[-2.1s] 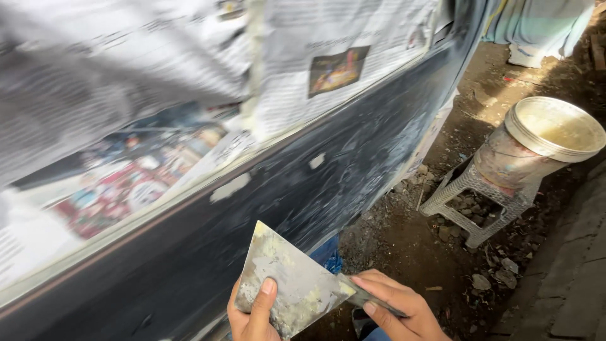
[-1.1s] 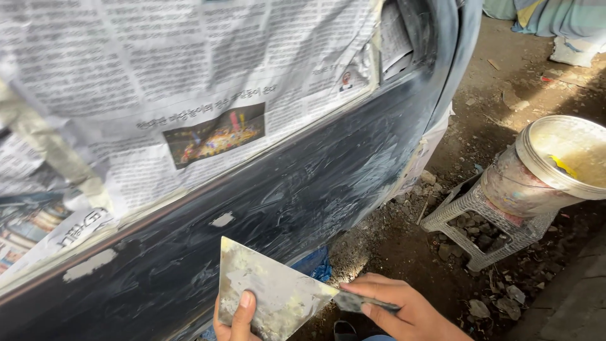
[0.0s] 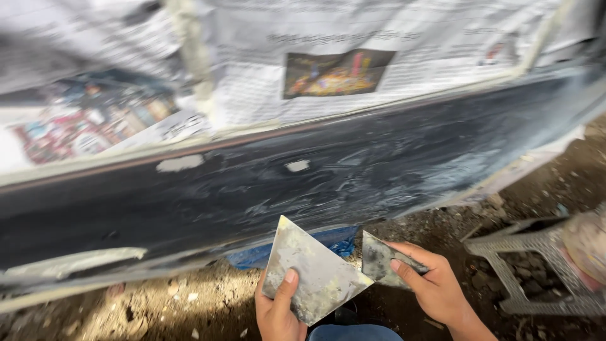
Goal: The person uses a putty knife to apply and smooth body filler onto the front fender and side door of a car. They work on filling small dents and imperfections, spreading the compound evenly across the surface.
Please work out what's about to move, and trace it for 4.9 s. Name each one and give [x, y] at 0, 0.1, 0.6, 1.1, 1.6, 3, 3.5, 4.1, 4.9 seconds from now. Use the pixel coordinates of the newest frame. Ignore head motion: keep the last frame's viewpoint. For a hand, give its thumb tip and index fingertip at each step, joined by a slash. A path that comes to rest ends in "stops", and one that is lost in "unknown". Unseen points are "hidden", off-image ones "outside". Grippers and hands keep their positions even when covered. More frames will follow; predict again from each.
metal putty blade with grey filler smear: [311, 272] [306, 278] [277, 304] [197, 328] [140, 336] [157, 283] [123, 275] [111, 290] [117, 289]
mottled metal putty spreader: [384, 260] [379, 262] [335, 278] [263, 299] [197, 282] [218, 274] [175, 338] [149, 314] [156, 296]
left hand: [290, 270]/[286, 251] [286, 279]/[285, 259] [254, 311]/[257, 288] [173, 337]/[185, 313] outside/[132, 321] [141, 285]/[153, 269] [106, 279]/[124, 257] [101, 298]/[117, 280] [119, 289]/[131, 273]
right hand: [392, 263]/[382, 245] [387, 263]/[377, 247] [341, 279]/[334, 268] [266, 301]/[263, 294] [205, 282]/[203, 235] [221, 276]/[219, 242] [185, 338]/[192, 315] [153, 312]/[167, 290] [159, 294]/[168, 276]

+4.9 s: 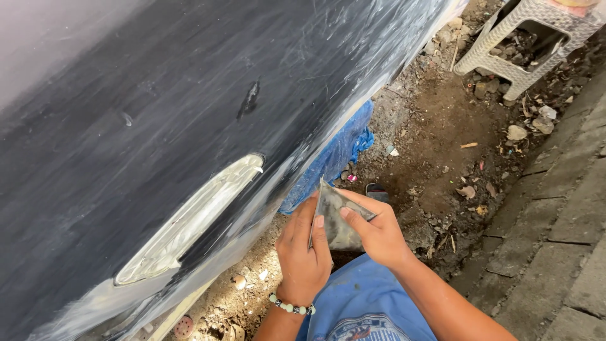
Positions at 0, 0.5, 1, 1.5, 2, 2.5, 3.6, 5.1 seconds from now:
metal putty blade with grey filler smear: [315, 218] [313, 215] [283, 199] [279, 187] [282, 191] [264, 190] [261, 196] hidden
mottled metal putty spreader: [339, 218] [338, 215] [341, 147] [346, 127] [350, 124] [351, 125] [333, 129] [339, 132]
left hand: [319, 216]/[316, 194] [318, 209]/[315, 187] [283, 209]/[275, 188] [276, 197]/[268, 180] [279, 199]/[269, 184] [258, 197]/[251, 183] [254, 204]/[246, 189] unknown
right hand: [343, 211]/[333, 194] [342, 207]/[333, 189] [347, 147]/[344, 127] [350, 137]/[348, 114] [347, 138]/[348, 105] [351, 137]/[348, 112] [345, 151]/[337, 123] [343, 143]/[340, 117]

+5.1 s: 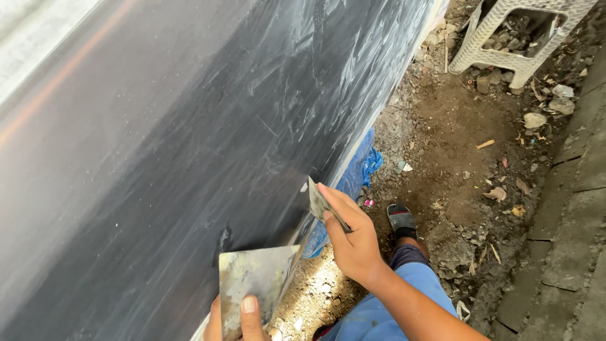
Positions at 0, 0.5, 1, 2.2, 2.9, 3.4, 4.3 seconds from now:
metal putty blade with grey filler smear: hidden hidden [255, 279] outside outside outside outside
mottled metal putty spreader: [321, 204] [326, 219] [307, 212] outside outside outside outside
right hand: [328, 215]/[319, 188] [325, 226]/[315, 196] [318, 231]/[304, 207] outside outside outside outside

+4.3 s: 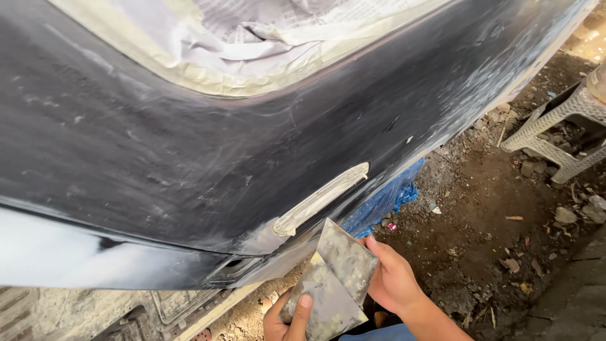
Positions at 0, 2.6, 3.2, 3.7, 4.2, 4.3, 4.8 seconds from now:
metal putty blade with grey filler smear: [322, 301] hidden hidden hidden [345, 203] [349, 202] [361, 219]
mottled metal putty spreader: [347, 258] hidden hidden hidden [373, 166] [377, 167] [384, 186]
right hand: [374, 239]/[349, 245] [238, 204]/[260, 148] [363, 116]/[402, 70] [423, 69]/[461, 28] [429, 84]/[465, 51] [425, 99]/[462, 66] [438, 106]/[471, 84]

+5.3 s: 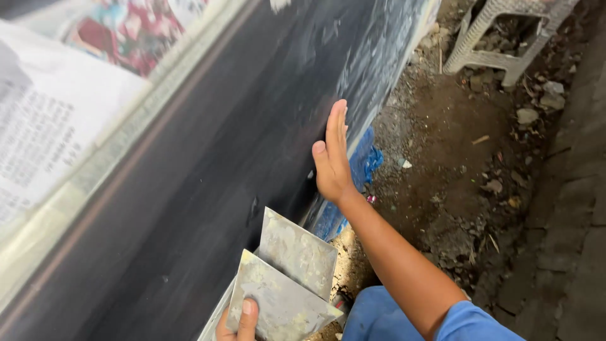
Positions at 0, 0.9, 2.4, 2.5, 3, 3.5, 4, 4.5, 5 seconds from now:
metal putty blade with grey filler smear: [277, 301] [282, 337] outside outside outside outside outside outside outside
mottled metal putty spreader: [297, 251] [305, 288] [313, 322] [302, 316] [294, 283] [293, 268] [289, 284] [290, 295] [297, 282]
left hand: [254, 308]/[253, 294] [255, 336]/[258, 321] outside outside outside/[253, 330] outside/[260, 340] outside outside outside/[260, 336]
right hand: [318, 142]/[340, 104] [289, 236]/[307, 204] [296, 294]/[277, 268] [331, 284]/[284, 287] [300, 288]/[295, 267] [293, 276]/[288, 254] [283, 285]/[283, 260] [286, 296]/[281, 273] [297, 288]/[291, 266]

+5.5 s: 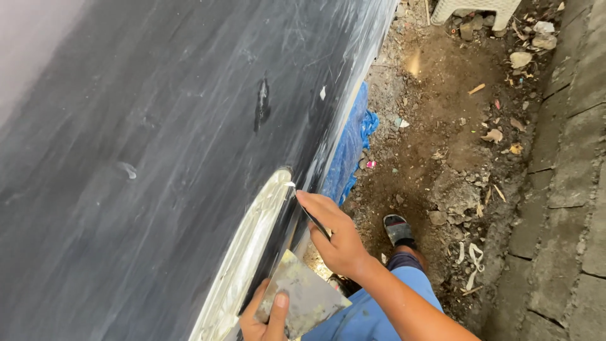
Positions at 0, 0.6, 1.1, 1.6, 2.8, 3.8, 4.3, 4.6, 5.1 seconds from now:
metal putty blade with grey filler smear: [300, 296] [297, 291] [302, 293] [309, 291] [315, 285] [320, 284] [320, 294] [316, 303] outside
mottled metal putty spreader: [312, 218] [302, 218] [316, 214] [317, 225] [322, 219] [294, 223] [305, 231] [305, 242] [276, 301]
left hand: [284, 295]/[280, 280] [279, 290]/[275, 275] [285, 293]/[281, 278] [295, 300]/[288, 287] [297, 292]/[289, 272] [302, 292]/[294, 272] [305, 296]/[299, 275] [303, 303]/[299, 284] outside/[240, 334]
right hand: [315, 226]/[299, 197] [315, 232]/[293, 209] [316, 221]/[303, 194] [315, 228]/[302, 199] [324, 227]/[307, 197] [300, 260]/[286, 234] [321, 240]/[303, 214] [318, 247]/[300, 222] [284, 314]/[261, 284]

